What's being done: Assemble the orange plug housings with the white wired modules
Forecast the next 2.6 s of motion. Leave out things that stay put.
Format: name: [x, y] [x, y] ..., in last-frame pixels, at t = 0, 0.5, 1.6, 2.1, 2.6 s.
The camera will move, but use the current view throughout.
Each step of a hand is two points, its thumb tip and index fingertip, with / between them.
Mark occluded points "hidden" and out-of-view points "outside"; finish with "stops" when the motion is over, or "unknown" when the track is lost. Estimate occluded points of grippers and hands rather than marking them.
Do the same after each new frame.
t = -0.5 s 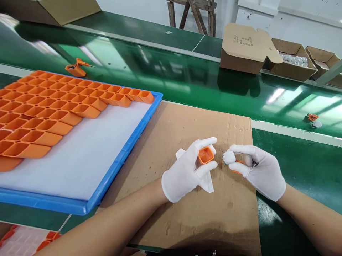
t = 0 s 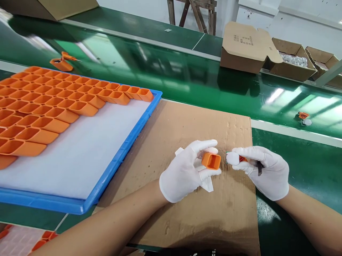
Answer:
orange plug housing: [212, 161] [209, 151] [209, 165] [210, 166] [211, 167]
white wired module with orange plug cap: [235, 158] [235, 156] [225, 168] stops
metal tweezers: [259, 167] [258, 166] [247, 187] [243, 190] [235, 191]
left hand: [218, 171]/[216, 147] [217, 162]/[216, 145] [223, 166]/[222, 159] [221, 170]/[222, 160] [224, 171]/[222, 159]
right hand: [234, 166]/[239, 151] [234, 161]/[236, 149] [225, 171]/[216, 169] [226, 167]/[221, 168] [222, 165]/[224, 173]

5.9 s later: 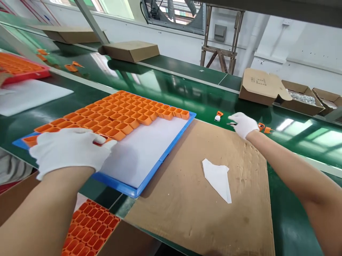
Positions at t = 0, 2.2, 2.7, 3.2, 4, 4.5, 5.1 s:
orange plug housing: hidden [219, 171] [218, 162] [217, 161] [216, 156] [219, 161] [225, 157]
white wired module with orange plug cap: [219, 116] [237, 168] [244, 162] [241, 167] [235, 166] [240, 164] [245, 162]
metal tweezers: [233, 124] [240, 194] [260, 171] [259, 172] [249, 182] [257, 170] [265, 172]
left hand: [131, 141]/[105, 148] [238, 169]/[226, 181] [225, 166]/[227, 149] [226, 167]/[226, 148] [234, 161]/[227, 154] [229, 167]/[226, 155] [228, 159]/[232, 153]
right hand: [233, 126]/[230, 121] [231, 175]/[227, 164] [241, 168]/[241, 151] [235, 172]/[238, 164] [235, 170]/[230, 162] [238, 171]/[238, 162] [243, 168]/[245, 157]

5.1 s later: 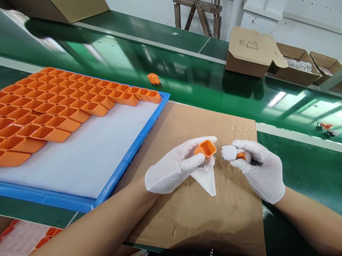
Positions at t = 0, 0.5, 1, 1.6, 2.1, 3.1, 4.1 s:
orange plug housing: [206, 149] [209, 162] [209, 163] [212, 163] [207, 153] [203, 158] [206, 159]
white wired module with orange plug cap: [232, 153] [228, 162] [225, 164] [224, 165] [234, 156] [221, 161] [227, 167]
metal tweezers: [255, 162] [253, 173] [247, 181] [238, 187] [255, 174] [241, 182] [253, 171]
left hand: [209, 152]/[216, 142] [217, 170]/[218, 157] [216, 173]/[219, 155] [220, 174]/[219, 155] [212, 157]/[215, 145] [220, 167]/[215, 150] [217, 164]/[219, 151]
right hand: [230, 159]/[232, 147] [232, 161]/[226, 154] [229, 162]/[223, 155] [236, 164]/[226, 161] [242, 156]/[233, 152] [218, 166]/[214, 145] [226, 168]/[221, 164]

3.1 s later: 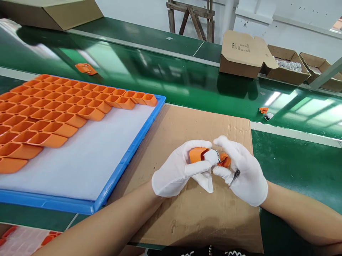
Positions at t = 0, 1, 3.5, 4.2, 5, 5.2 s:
orange plug housing: [198, 156] [201, 157] [204, 164] [203, 159] [207, 172] [206, 164]
white wired module with orange plug cap: [216, 158] [219, 162] [218, 164] [215, 161] [220, 176] [218, 163]
metal tweezers: [235, 177] [244, 164] [234, 184] [236, 183] [241, 164] [242, 167]
left hand: [214, 163]/[210, 148] [211, 161]/[214, 150] [212, 180]/[215, 153] [214, 173]/[215, 150] [220, 189]/[225, 160] [215, 175]/[220, 152]
right hand: [214, 164]/[208, 143] [219, 163]/[214, 160] [225, 162]/[213, 161] [216, 179]/[211, 152] [210, 174]/[213, 183] [218, 168]/[214, 176]

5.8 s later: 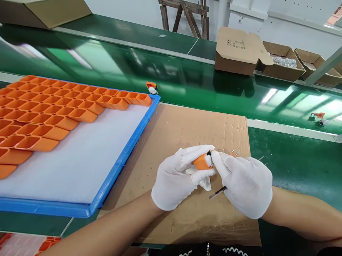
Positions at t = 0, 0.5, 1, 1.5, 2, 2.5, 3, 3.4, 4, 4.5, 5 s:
orange plug housing: [202, 163] [203, 159] [202, 163] [200, 157] [197, 148] [193, 153] [196, 159] [196, 159] [197, 163] [198, 164] [203, 168]
white wired module with orange plug cap: [210, 160] [208, 158] [208, 162] [206, 157] [221, 145] [212, 153] [216, 156] [219, 155] [212, 164] [212, 165] [214, 168]
metal tweezers: [220, 191] [223, 184] [218, 190] [234, 167] [245, 158] [235, 161] [238, 163] [242, 156] [236, 178] [231, 185] [224, 192]
left hand: [214, 170]/[214, 150] [213, 169]/[210, 145] [217, 175]/[211, 154] [209, 162]/[207, 145] [211, 155]/[206, 143] [213, 160]/[207, 149] [210, 168]/[212, 149] [209, 168]/[208, 144] [204, 169]/[209, 152] [204, 170]/[212, 152] [202, 170]/[219, 156]
right hand: [226, 163]/[217, 160] [228, 158]/[214, 152] [223, 160]/[218, 161] [217, 154]/[209, 154] [235, 146]/[227, 150] [215, 154]/[209, 145] [218, 154]/[209, 145] [217, 157]/[215, 148] [216, 162]/[216, 155] [214, 162]/[216, 161] [223, 166]/[220, 169]

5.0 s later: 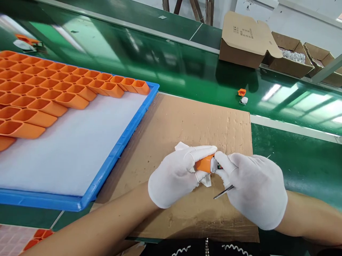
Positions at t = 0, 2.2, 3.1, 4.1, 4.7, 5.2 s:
orange plug housing: [205, 164] [204, 151] [206, 152] [207, 155] stops
white wired module with orange plug cap: [216, 165] [206, 158] [208, 159] [209, 161] stops
metal tweezers: [226, 191] [270, 154] [238, 144] [233, 147] [243, 152] [242, 151]
left hand: [203, 166]/[223, 153] [211, 160]/[215, 142] [215, 162]/[215, 149] [216, 162]/[218, 154] [207, 160]/[216, 148] [205, 160]/[216, 148]
right hand: [227, 164]/[222, 166] [246, 137]/[224, 140] [220, 148]/[224, 140] [216, 152]/[219, 145] [220, 155]/[220, 153] [218, 157]/[220, 152]

